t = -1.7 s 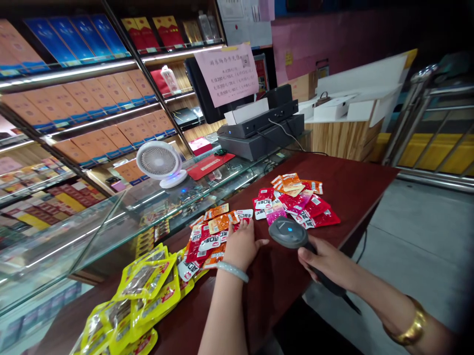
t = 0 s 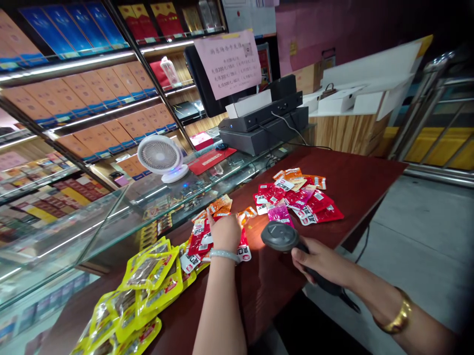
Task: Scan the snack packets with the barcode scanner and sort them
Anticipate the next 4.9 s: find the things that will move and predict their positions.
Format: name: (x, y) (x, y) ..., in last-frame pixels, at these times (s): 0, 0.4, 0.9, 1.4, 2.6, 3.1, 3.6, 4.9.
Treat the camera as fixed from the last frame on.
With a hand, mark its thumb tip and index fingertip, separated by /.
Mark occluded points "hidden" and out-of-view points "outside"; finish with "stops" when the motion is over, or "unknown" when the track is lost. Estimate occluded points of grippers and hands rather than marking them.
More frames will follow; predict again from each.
gray handheld barcode scanner: (284, 239) (284, 238) (283, 240) (284, 242) (276, 235) (279, 220) (279, 220) (241, 167)
orange snack packet: (245, 217) (257, 229) (255, 217) (293, 243) stops
red and white snack packet: hidden hidden hidden hidden (230, 216) (235, 214) (256, 204) (262, 220)
orange snack packet: hidden hidden hidden hidden hidden hidden (231, 217) (223, 206)
left hand: (239, 216)/(238, 218) (254, 226)/(246, 227) (250, 217)/(245, 219) (246, 218)/(238, 208) (235, 220)/(224, 215) (229, 212)/(232, 208) (251, 209)/(248, 197) (227, 211)/(219, 206)
right hand: (290, 249)/(291, 255) (291, 250)/(292, 257) (289, 255)/(291, 260) (290, 256)/(295, 264) (282, 242)/(288, 251) (281, 232)/(284, 233) (281, 234)/(284, 234) (237, 176)/(245, 180)

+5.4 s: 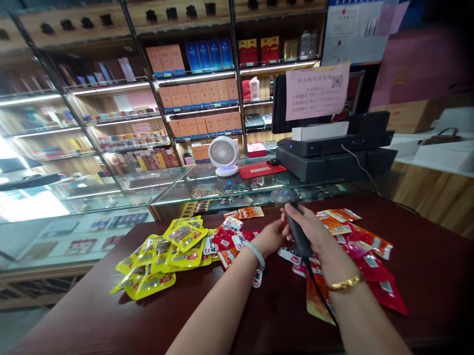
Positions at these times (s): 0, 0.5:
gray handheld barcode scanner: (290, 205) (286, 215)
orange snack packet: (287, 222) (330, 233)
left hand: (294, 239)/(292, 235) (251, 216)/(246, 209)
right hand: (283, 204)/(285, 214) (279, 211)/(280, 222)

